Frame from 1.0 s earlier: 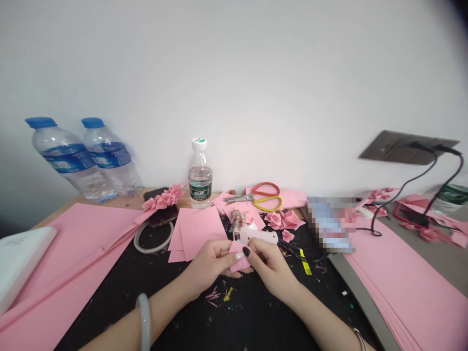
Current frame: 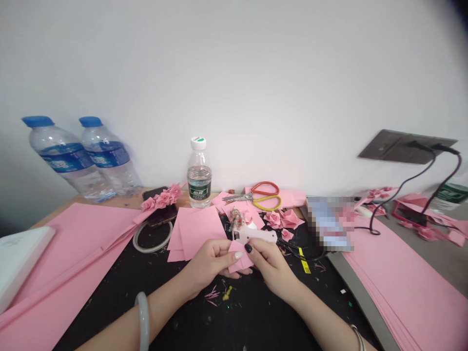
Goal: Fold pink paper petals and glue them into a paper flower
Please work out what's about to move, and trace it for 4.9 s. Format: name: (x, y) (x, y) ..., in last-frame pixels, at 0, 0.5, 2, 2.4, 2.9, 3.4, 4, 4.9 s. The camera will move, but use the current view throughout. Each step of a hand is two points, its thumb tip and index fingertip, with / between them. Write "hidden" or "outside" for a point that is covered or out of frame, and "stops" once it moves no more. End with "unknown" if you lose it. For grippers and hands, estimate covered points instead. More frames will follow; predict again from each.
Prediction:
small folded pink paper: (240, 256) (241, 254) (238, 249) (240, 249) (238, 248) (239, 249) (240, 248) (240, 245)
left hand: (245, 254)/(249, 256) (246, 253)/(249, 255) (230, 251)/(240, 236) (227, 252)/(239, 239) (236, 240)/(234, 257) (243, 251)/(234, 259) (242, 251)/(231, 260) (239, 244)/(233, 255)
right hand: (248, 247)/(257, 265) (249, 244)/(257, 262) (246, 250)/(246, 259) (244, 252)/(242, 259) (247, 246)/(243, 252) (245, 244)/(243, 250) (237, 257)/(241, 251) (244, 247)/(244, 248)

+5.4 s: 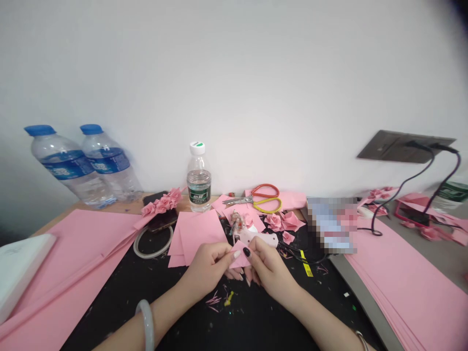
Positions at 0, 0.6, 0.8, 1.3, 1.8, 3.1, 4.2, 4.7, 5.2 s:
left hand: (241, 252)/(236, 267) (239, 246)/(241, 256) (241, 249)/(242, 259) (240, 245)/(246, 252) (241, 247)/(249, 252) (246, 261)/(247, 263) (241, 249)/(244, 254) stops
right hand: (245, 249)/(250, 261) (242, 260)/(245, 237) (242, 261)/(240, 241) (252, 253)/(247, 258) (250, 253)/(250, 260) (246, 250)/(254, 258) (252, 246)/(254, 245) (247, 252)/(255, 265) (242, 258)/(249, 267)

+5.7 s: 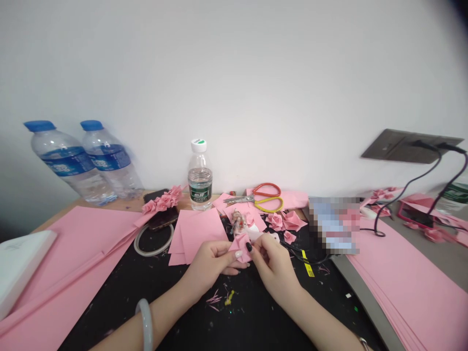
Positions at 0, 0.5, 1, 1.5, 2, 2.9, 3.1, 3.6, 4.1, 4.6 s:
small folded pink paper: (241, 249) (241, 249) (240, 248) (240, 247) (244, 243) (237, 251) (237, 254) (238, 255) (241, 264) (241, 260)
left hand: (246, 251)/(247, 255) (245, 252)/(248, 252) (247, 254)/(245, 256) (244, 250)/(246, 254) (244, 252)/(244, 238) (245, 256)/(244, 253) (244, 255)/(243, 258) (242, 258)/(244, 265) (246, 270)/(249, 278) (248, 259)/(247, 267)
right hand: (253, 247)/(259, 259) (250, 248)/(258, 261) (251, 248)/(255, 262) (252, 246)/(255, 260) (255, 244)/(255, 254) (249, 251)/(242, 249) (252, 249)/(245, 244) (249, 256)/(245, 256) (246, 257)/(250, 267) (255, 255)/(239, 258)

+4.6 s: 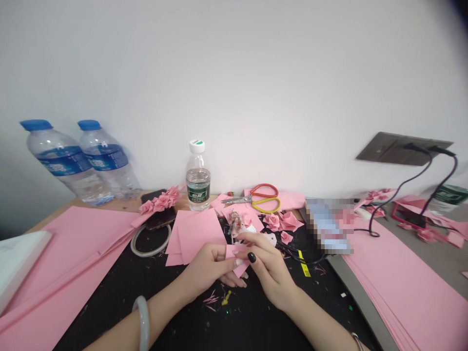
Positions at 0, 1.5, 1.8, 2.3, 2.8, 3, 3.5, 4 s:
small folded pink paper: (238, 260) (239, 265) (239, 264) (234, 257) (243, 257) (241, 242) (236, 247) (234, 251)
left hand: (245, 258)/(244, 267) (245, 265)/(243, 269) (244, 261)/(240, 270) (234, 253)/(227, 268) (234, 252)/(241, 267) (231, 243)/(231, 238) (237, 244)/(241, 248) (239, 245)/(240, 254)
right hand: (252, 255)/(235, 258) (243, 253)/(254, 266) (246, 248)/(256, 265) (248, 256)/(251, 265) (244, 266)/(250, 272) (249, 247)/(245, 263) (250, 249)/(241, 233) (249, 251)/(242, 253)

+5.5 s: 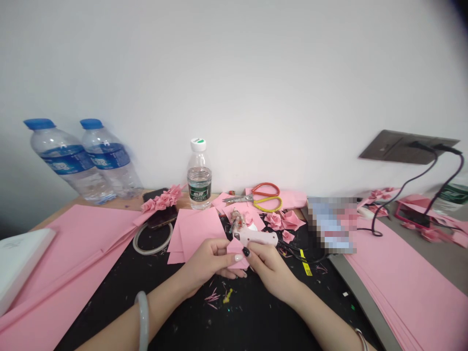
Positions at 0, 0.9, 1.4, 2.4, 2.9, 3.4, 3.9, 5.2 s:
small folded pink paper: (237, 254) (237, 252) (237, 252) (246, 251) (249, 250) (247, 249) (247, 251) (245, 257)
left hand: (244, 256)/(245, 255) (244, 255)/(242, 255) (243, 253)/(245, 251) (244, 256)/(241, 265) (245, 256)/(249, 265) (239, 247)/(246, 257) (243, 248)/(245, 258) (246, 261)/(244, 268)
right hand: (245, 250)/(256, 269) (245, 250)/(253, 264) (250, 247)/(252, 258) (249, 248)/(249, 248) (253, 249)/(256, 263) (245, 253)/(247, 258) (253, 242)/(258, 227) (245, 248)/(249, 261)

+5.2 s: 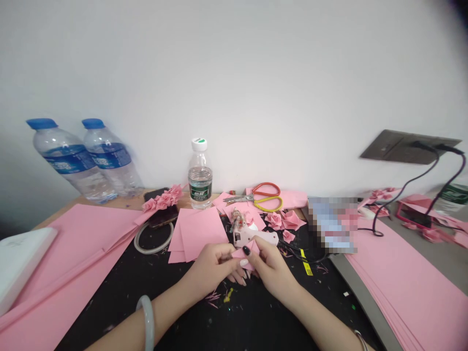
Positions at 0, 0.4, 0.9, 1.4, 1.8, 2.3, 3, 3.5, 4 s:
small folded pink paper: (246, 256) (244, 255) (242, 259) (240, 264) (241, 262) (240, 257) (238, 258) (240, 266) (238, 259)
left hand: (246, 261)/(245, 267) (240, 250)/(243, 263) (245, 257)/(242, 263) (244, 265)/(241, 270) (247, 264)/(242, 266) (247, 262)/(248, 263) (244, 262)/(247, 268) (246, 270)/(251, 281) (247, 261)/(248, 268)
right hand: (245, 248)/(250, 261) (247, 246)/(253, 265) (249, 246)/(252, 264) (243, 254)/(245, 261) (244, 251)/(252, 264) (249, 246)/(253, 263) (246, 254)/(244, 255) (243, 256)/(247, 268) (254, 255)/(236, 255)

